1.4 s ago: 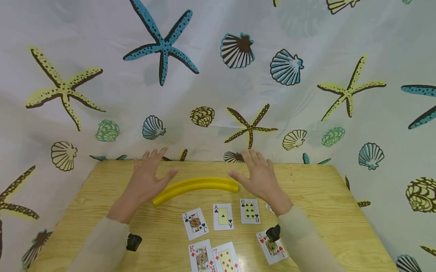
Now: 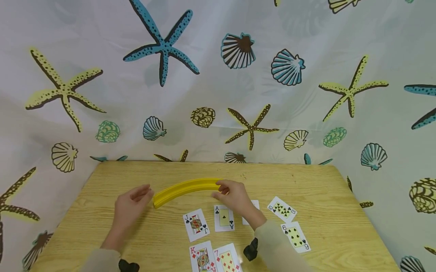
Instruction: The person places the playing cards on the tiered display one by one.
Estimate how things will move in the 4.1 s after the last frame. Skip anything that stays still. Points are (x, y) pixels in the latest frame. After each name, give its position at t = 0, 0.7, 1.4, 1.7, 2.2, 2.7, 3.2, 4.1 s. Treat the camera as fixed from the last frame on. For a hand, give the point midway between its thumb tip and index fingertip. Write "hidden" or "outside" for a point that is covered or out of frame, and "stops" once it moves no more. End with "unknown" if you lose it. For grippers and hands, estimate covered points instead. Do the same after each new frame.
left hand: (147, 182) (152, 189) stops
right hand: (203, 183) (192, 196) (189, 203) (188, 205) (189, 206) (190, 206) (189, 206) (190, 198)

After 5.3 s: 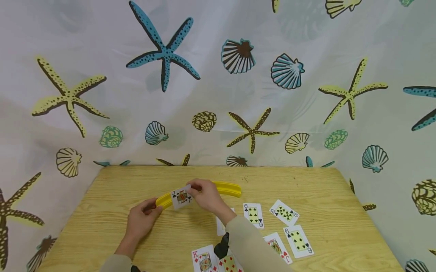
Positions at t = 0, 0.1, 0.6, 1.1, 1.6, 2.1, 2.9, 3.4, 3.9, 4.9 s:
jack of clubs playing card: (182, 197) (181, 196) (175, 193) (171, 191) (167, 189) stops
right hand: (179, 182) (178, 181) (172, 179) (169, 177) (164, 176) (162, 176) (164, 177) (165, 176) (179, 175) (212, 187)

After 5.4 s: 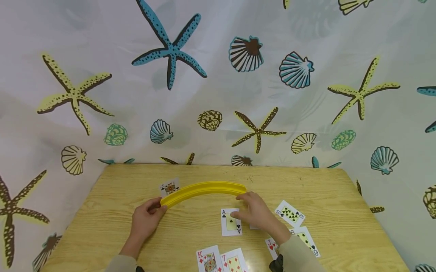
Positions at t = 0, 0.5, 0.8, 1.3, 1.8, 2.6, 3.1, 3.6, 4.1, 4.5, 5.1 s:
ace of clubs playing card: (231, 221) (231, 221) (231, 221) (232, 220) (233, 220) (233, 220) (234, 219) (233, 219) (230, 213) (222, 207) (211, 199)
right hand: (221, 198) (223, 208) (223, 209) (223, 208) (224, 209) (224, 209) (224, 209) (225, 207) (224, 195) (217, 190) (205, 185)

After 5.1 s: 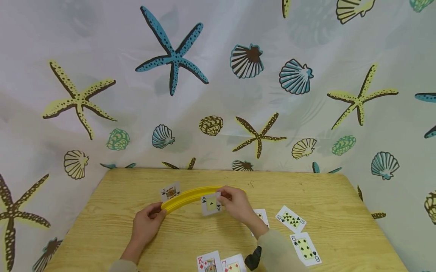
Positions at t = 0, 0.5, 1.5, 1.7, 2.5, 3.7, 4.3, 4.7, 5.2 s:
ace of clubs playing card: (212, 203) (201, 199) (185, 196) (183, 197) (177, 198) stops
right hand: (206, 189) (197, 184) (183, 182) (181, 183) (174, 184) (172, 187) (179, 188) (183, 191) (191, 205)

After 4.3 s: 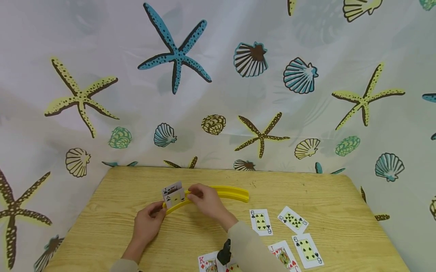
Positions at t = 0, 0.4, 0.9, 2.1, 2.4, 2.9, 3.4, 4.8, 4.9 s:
king of diamonds playing card: (211, 266) (211, 266) (211, 266) (211, 266) (211, 266) (211, 265) (210, 263) (210, 236) (211, 231)
right hand: (181, 187) (185, 190) (193, 204) (203, 244) (204, 247) (205, 248) (203, 247) (204, 217) (204, 214)

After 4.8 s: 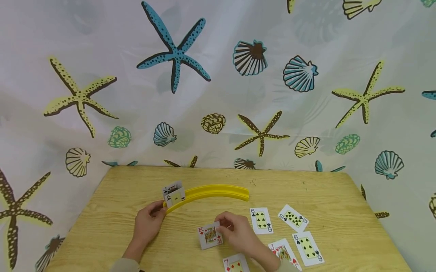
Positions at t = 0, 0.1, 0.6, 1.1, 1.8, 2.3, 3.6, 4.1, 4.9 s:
king of diamonds playing card: (211, 235) (211, 230) (212, 212) (205, 202) (200, 189) (198, 184) stops
right hand: (204, 216) (205, 213) (206, 198) (201, 189) (197, 179) (194, 174) (192, 174) (192, 173) (207, 177)

